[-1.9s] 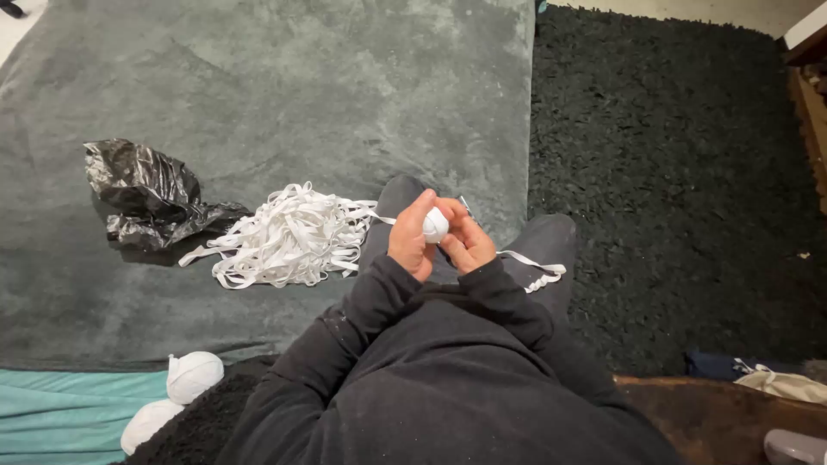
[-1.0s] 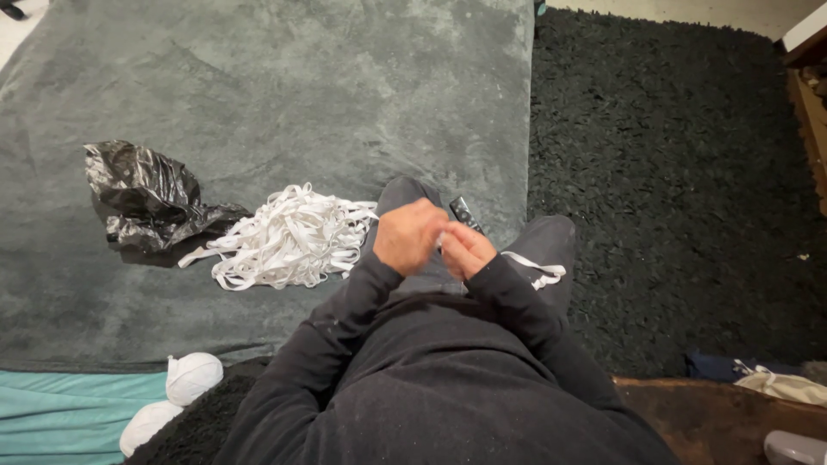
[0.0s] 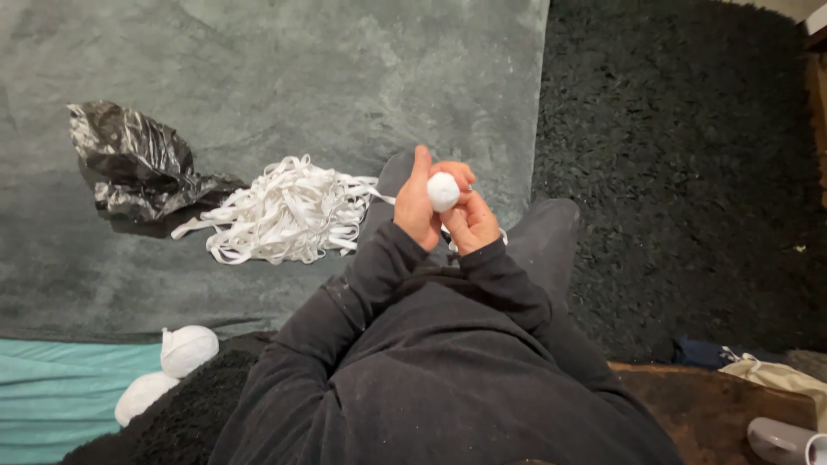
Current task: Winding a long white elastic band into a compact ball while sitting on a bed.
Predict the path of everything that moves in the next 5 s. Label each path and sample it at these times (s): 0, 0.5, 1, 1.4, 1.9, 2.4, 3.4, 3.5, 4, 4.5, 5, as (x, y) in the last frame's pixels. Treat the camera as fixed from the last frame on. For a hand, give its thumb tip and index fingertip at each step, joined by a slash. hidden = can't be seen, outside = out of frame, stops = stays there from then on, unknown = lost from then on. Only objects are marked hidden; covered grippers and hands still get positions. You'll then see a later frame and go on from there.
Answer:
white elastic band ball: (442, 191) (457, 199) (462, 204) (462, 202) (432, 197) (434, 198) (441, 207) (442, 209) (445, 215) (443, 232) (427, 193)
left hand: (421, 149)/(463, 185) (454, 167)/(478, 200) (469, 181)/(465, 178) (482, 209)/(472, 180) (455, 192)/(445, 188) (435, 170)/(451, 188) (422, 168)/(458, 196) (419, 169)/(454, 202) (423, 179)/(456, 200) (455, 223)/(457, 222) (402, 157)/(441, 185)
right hand: (445, 206)/(446, 197) (454, 216)/(461, 181) (458, 217)/(458, 191) (452, 219)/(454, 192) (446, 220)/(446, 202) (456, 209)/(449, 217) (442, 224)/(457, 184) (442, 227)/(455, 184) (444, 221)/(438, 191) (446, 214)/(439, 229) (471, 194)/(459, 210)

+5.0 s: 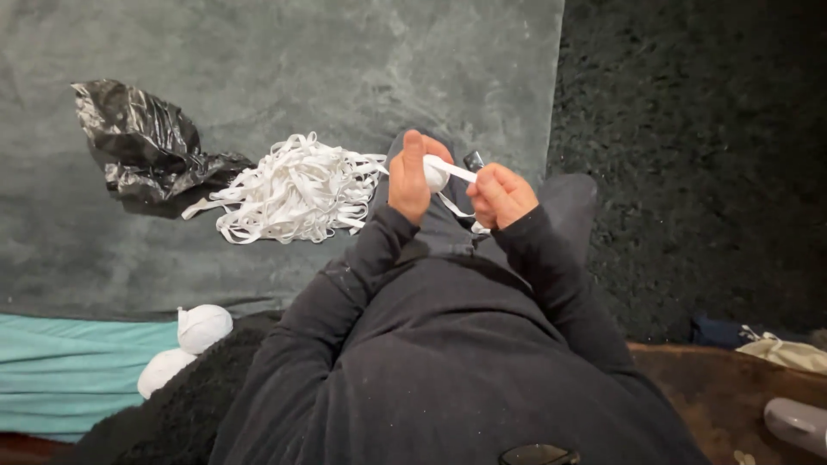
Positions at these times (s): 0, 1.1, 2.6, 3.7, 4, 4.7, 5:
white elastic band ball: (434, 172) (456, 186) (466, 186) (454, 182) (460, 186) (447, 169) (443, 155)
left hand: (407, 134)/(449, 162) (440, 168)/(474, 159) (471, 170)/(484, 175) (432, 141)/(472, 178) (439, 146)/(481, 179) (450, 146)/(457, 163) (413, 116)/(462, 143)
right hand: (481, 172)/(469, 189) (466, 193)/(446, 178) (470, 190)/(450, 175) (461, 196)/(446, 170) (467, 197)/(451, 170) (467, 181)/(459, 182) (476, 176)/(463, 188)

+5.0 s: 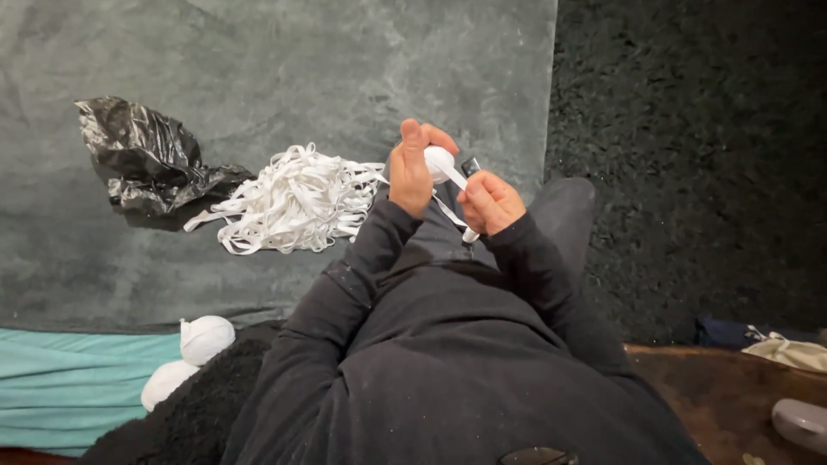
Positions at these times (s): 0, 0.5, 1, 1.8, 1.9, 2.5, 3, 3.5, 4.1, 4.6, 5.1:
white elastic band ball: (437, 164) (440, 176) (445, 188) (352, 167) (335, 163) (251, 143) (236, 151) hidden hidden hidden hidden
left hand: (406, 127)/(455, 152) (408, 128)/(461, 164) (410, 146)/(472, 178) (458, 202)/(441, 204) (411, 174)/(413, 182) (242, 105)/(247, 150) (223, 115)/(232, 150) (488, 193)/(462, 206) (325, 133)/(310, 160) (267, 114)/(260, 148) (458, 175)/(431, 193)
right hand: (472, 184)/(459, 195) (454, 189)/(450, 185) (451, 202)/(450, 171) (449, 213)/(440, 217) (459, 217)/(454, 195) (808, 214)/(781, 212) (788, 242)/outside (469, 230)/(477, 160) (647, 224)/(641, 224) (812, 277)/(803, 275) (517, 183)/(514, 165)

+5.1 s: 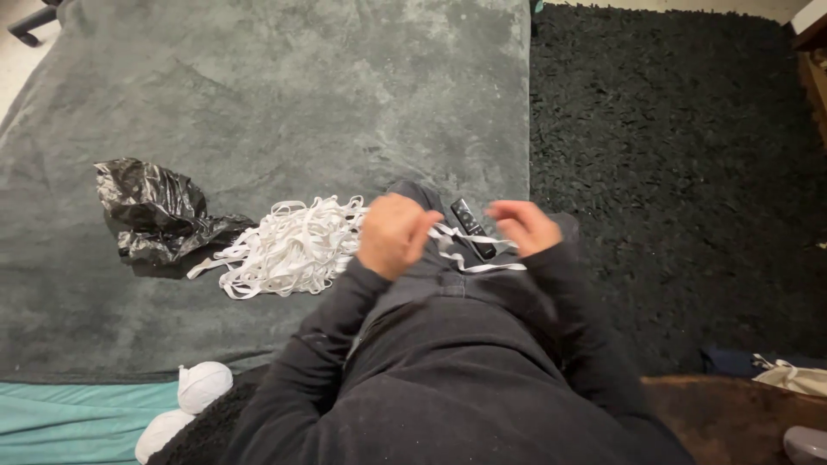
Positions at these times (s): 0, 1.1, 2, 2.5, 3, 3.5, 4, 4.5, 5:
white elastic band ball: hidden (414, 224) (429, 236) (413, 225) (425, 232) (419, 212) (423, 217) (415, 216) (421, 224)
left hand: (441, 214)/(418, 231) (422, 199)/(422, 226) (400, 186)/(441, 230) (384, 181)/(425, 216) (398, 185)/(441, 226) (385, 169)/(433, 200) (394, 172)/(435, 203) (393, 174)/(422, 206) (452, 240)/(438, 238)
right hand: (500, 220)/(497, 204) (454, 233)/(453, 246) (440, 252)/(447, 242) (434, 255)/(434, 262) (431, 250)/(436, 257) (441, 244)/(440, 240) (455, 222)/(441, 240) (425, 254)/(418, 244) (449, 237)/(442, 251)

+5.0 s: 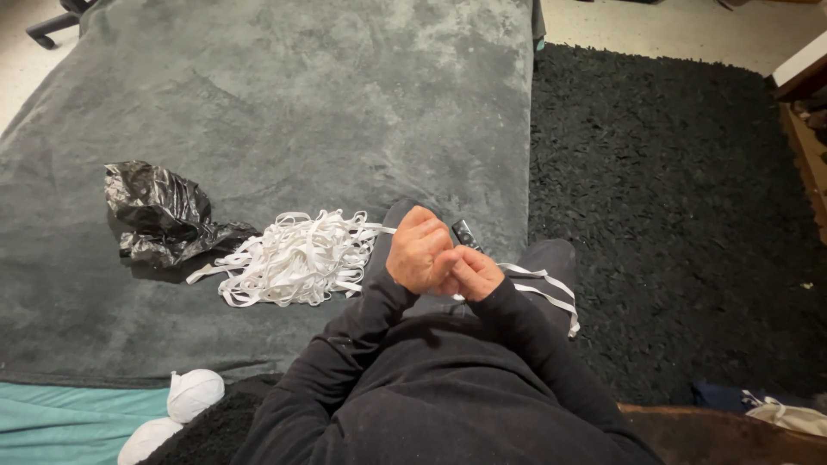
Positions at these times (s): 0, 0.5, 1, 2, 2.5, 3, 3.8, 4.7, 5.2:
white elastic band ball: (427, 241) (434, 250) (440, 258) (435, 232) (434, 230) (443, 243) hidden (430, 238) (439, 254)
left hand: (459, 258)/(444, 255) (411, 208)/(447, 248) (409, 208)/(454, 260) (411, 199)/(450, 229) (400, 190)/(446, 221) (410, 201)/(462, 240) (465, 267)/(442, 260) (404, 196)/(445, 228) (411, 212)/(466, 252)
right hand: (453, 256)/(445, 270) (441, 262)/(445, 275) (448, 275)/(447, 245) (466, 236)/(455, 245) (445, 246)/(443, 258) (449, 259)/(448, 235) (441, 274)/(437, 270) (438, 257)/(438, 264) (442, 274)/(449, 242)

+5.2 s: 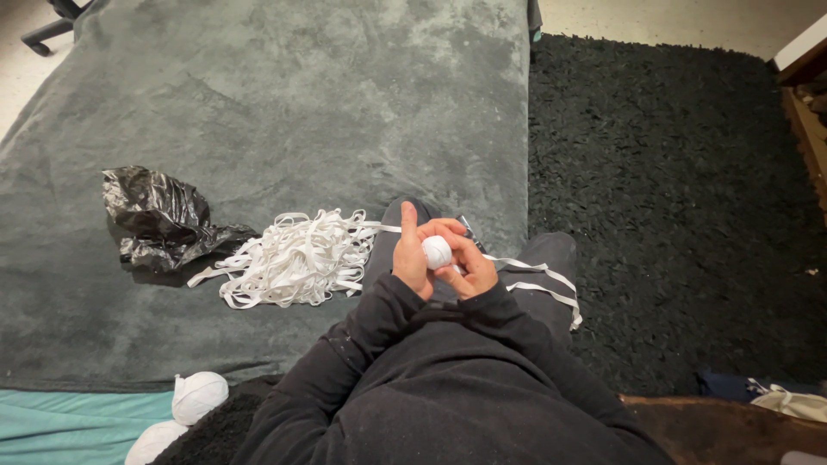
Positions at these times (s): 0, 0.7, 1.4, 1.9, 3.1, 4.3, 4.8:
left hand: (406, 210)/(462, 249) (467, 259)/(441, 259) (405, 209)/(442, 236) (406, 210)/(453, 248) (451, 249)/(430, 248) (417, 212)/(466, 245) (464, 267)/(444, 259)
right hand: (439, 272)/(446, 239) (448, 251)/(437, 268) (443, 255)/(438, 268) (447, 262)/(437, 239) (453, 249)/(448, 262) (451, 264)/(444, 234) (449, 259)/(438, 268)

